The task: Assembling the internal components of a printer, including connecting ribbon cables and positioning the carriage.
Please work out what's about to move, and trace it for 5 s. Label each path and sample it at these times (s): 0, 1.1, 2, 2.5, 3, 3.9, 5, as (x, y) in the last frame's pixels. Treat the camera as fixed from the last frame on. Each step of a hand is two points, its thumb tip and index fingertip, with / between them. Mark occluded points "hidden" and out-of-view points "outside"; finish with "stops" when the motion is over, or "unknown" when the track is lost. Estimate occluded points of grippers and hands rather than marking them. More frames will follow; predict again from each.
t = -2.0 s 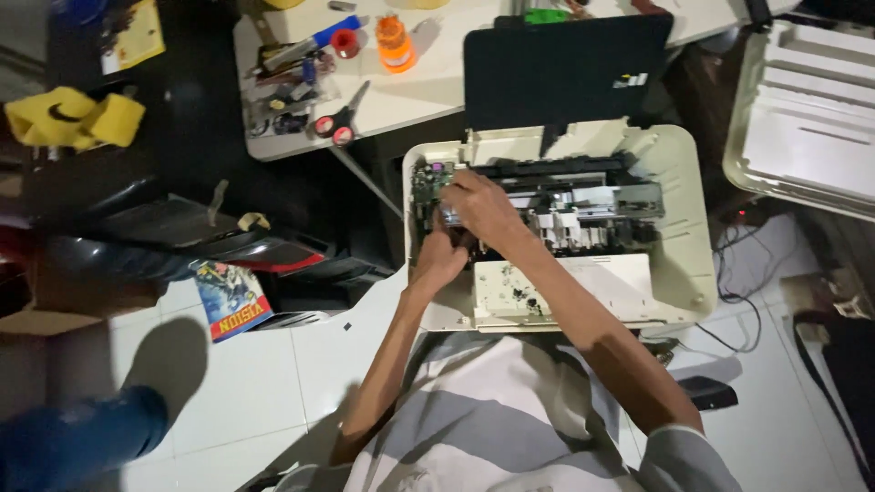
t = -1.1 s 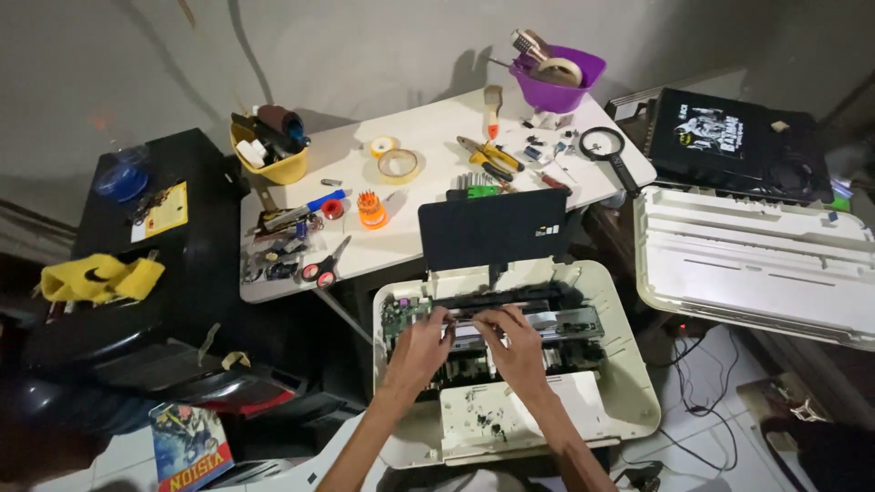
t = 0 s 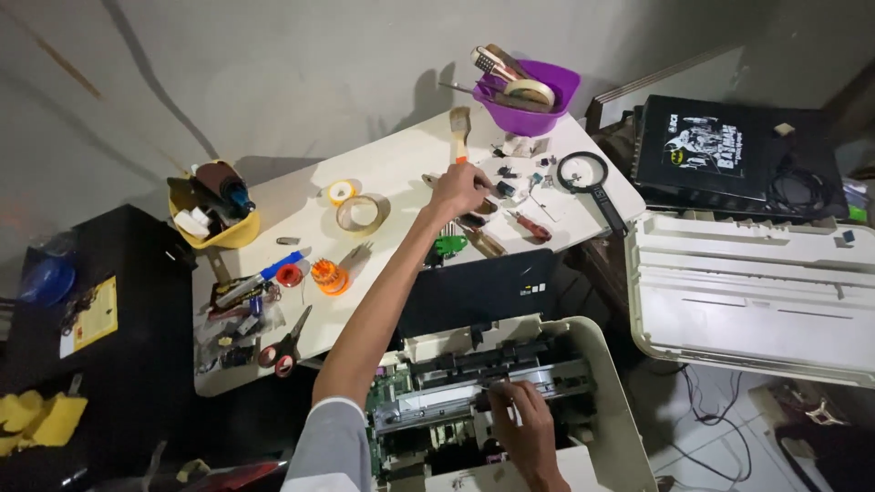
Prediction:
left hand: (481, 193)/(490, 195) (481, 160)/(491, 154) (468, 159)/(487, 154) (469, 156)/(486, 152) (467, 183)/(464, 181) (468, 183)/(469, 181) (469, 190)/(473, 188)
right hand: (493, 400)/(494, 389) (539, 423)/(540, 399) (609, 393)/(611, 387) unknown

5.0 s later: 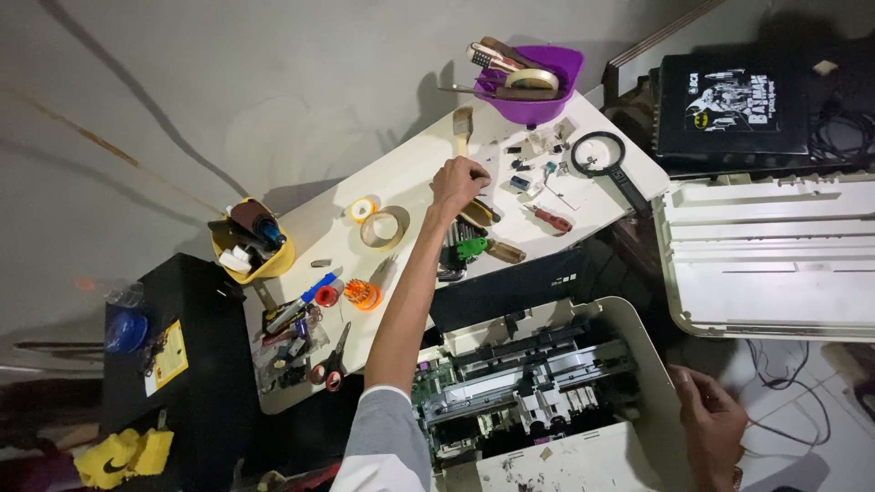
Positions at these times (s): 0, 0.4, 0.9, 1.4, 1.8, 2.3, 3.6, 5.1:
tiny screw: hidden hidden (509, 185) (492, 183) (481, 209) hidden hidden hidden
left hand: (484, 182)/(487, 179) (491, 161)/(490, 159) (500, 194)/(508, 189) (484, 190)/(498, 187) (470, 220)/(483, 211) (498, 364)/(509, 374) (303, 373)/(293, 355) (284, 377)/(254, 359)
right hand: (681, 376)/(676, 371) (684, 375)/(678, 370) (686, 379)/(679, 373) (689, 381)/(686, 377) (677, 384)/(670, 378) (521, 384)/(517, 376) (490, 416)/(487, 412) (495, 427)/(487, 413)

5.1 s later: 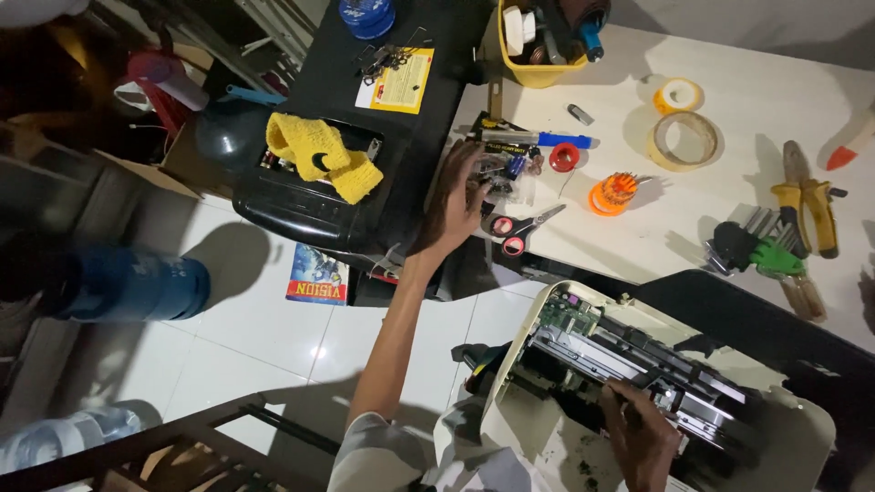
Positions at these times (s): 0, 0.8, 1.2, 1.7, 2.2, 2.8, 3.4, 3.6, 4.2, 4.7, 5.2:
left hand: (484, 187)/(482, 147) (481, 186)/(494, 178) (488, 171)/(485, 165) (480, 175)/(488, 172) (483, 174)/(486, 166) (480, 178)/(486, 173) (523, 186)/(524, 175) (587, 250)/(595, 236) (607, 252)/(622, 238) (604, 248)/(618, 231) (605, 248)/(614, 234)

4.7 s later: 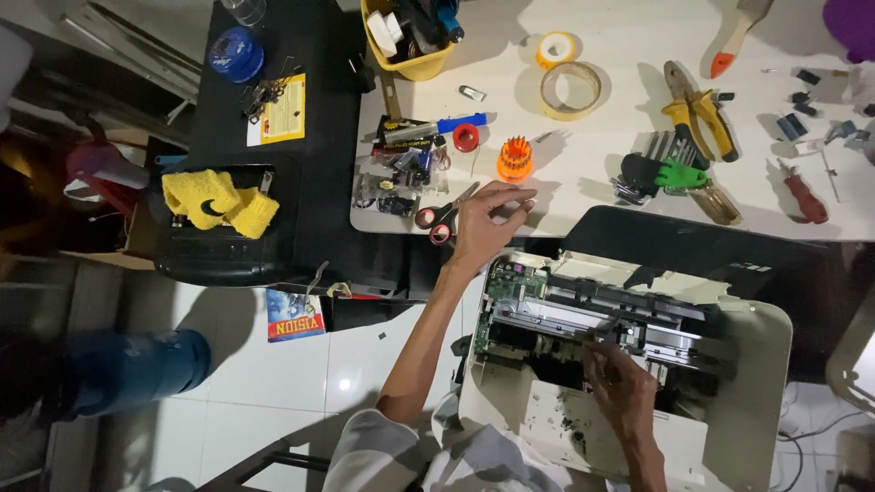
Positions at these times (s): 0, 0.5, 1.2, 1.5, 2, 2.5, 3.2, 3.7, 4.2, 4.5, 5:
small metal hex key: hidden hidden hidden hidden hidden hidden (680, 331) (684, 359) (654, 372) (611, 365) (579, 365)
tiny screw: (533, 195) (532, 194) (531, 197) (530, 199) (529, 202) (626, 278) (665, 328) (662, 352) (641, 364) (598, 361) (570, 360)
left hand: (527, 211)/(533, 192) (528, 211)/(530, 196) (519, 214)/(523, 180) (517, 217)/(521, 182) (522, 215)/(525, 195) (616, 285)/(621, 274) (654, 330)/(666, 318) (655, 353)/(669, 346) (632, 366)/(640, 359) (590, 359)/(601, 355) (559, 355)/(568, 349)
right hand: (588, 362)/(590, 348) (589, 360)/(588, 347) (792, 187)/(792, 189) (792, 155)/(803, 153) (839, 143)/(827, 129) (739, 308)/(754, 270) (694, 349)/(711, 331) (697, 372)/(710, 372) (668, 382)/(684, 382) (630, 375)/(642, 378) (593, 370)/(600, 371)

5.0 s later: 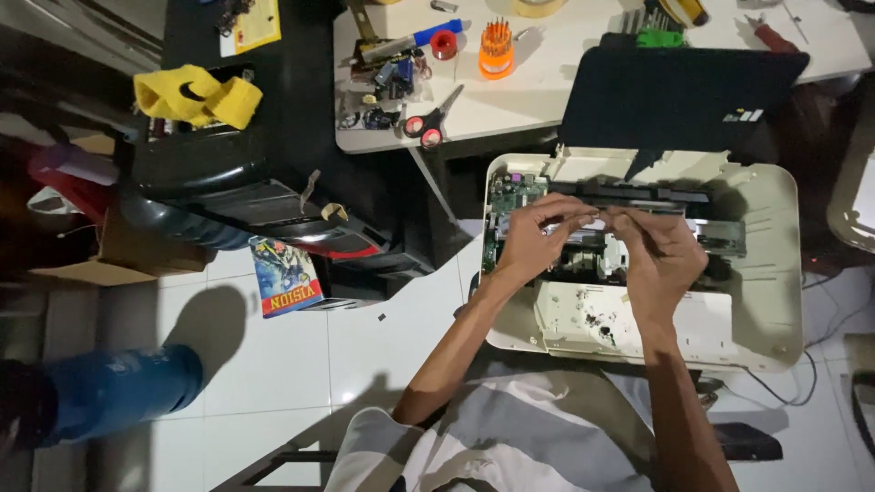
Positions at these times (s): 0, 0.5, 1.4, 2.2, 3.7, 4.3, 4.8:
small metal hex key: (606, 215) (611, 210) (621, 215) (629, 216) hidden hidden (738, 25)
left hand: (585, 213)/(591, 205) (586, 213)/(597, 204) (594, 218)/(598, 198) (598, 228)/(600, 202) (598, 220)/(604, 206) (605, 219)/(611, 206) (604, 224)/(598, 217)
right hand: (619, 215)/(627, 213) (622, 208)/(626, 204) (628, 220)/(637, 217) (643, 216)/(636, 211) (703, 183)/(660, 168) (750, 25)/(742, 16) (799, 14)/(795, 4)

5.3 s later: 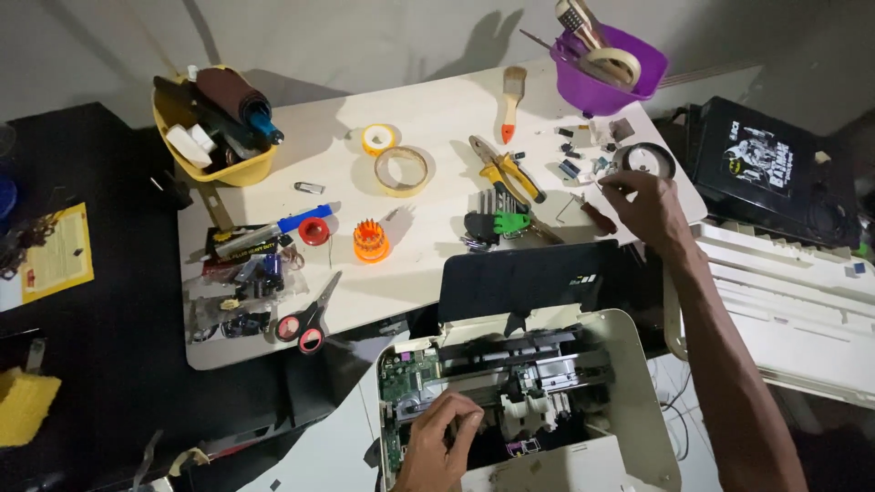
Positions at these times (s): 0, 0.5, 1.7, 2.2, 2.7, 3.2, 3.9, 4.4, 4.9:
amber-handled screwdriver: (545, 232) (545, 232) (551, 235) (662, 259) (602, 367) (527, 438) (516, 428) (489, 432) (451, 435)
left hand: (477, 417)/(476, 421) (480, 416)/(472, 422) (479, 415)/(474, 415) (473, 385)/(468, 392) (452, 399)/(451, 395) (446, 421)/(448, 411) (448, 421)/(444, 396) (438, 425)/(441, 408) (407, 429)/(408, 421)
right hand: (608, 191)/(604, 180) (600, 228)/(599, 205) (553, 244)/(544, 230) (657, 276)/(649, 251) (599, 386)/(599, 356) (518, 432)/(509, 417) (507, 425)/(503, 409) (473, 432)/(476, 411) (430, 437)/(438, 414)

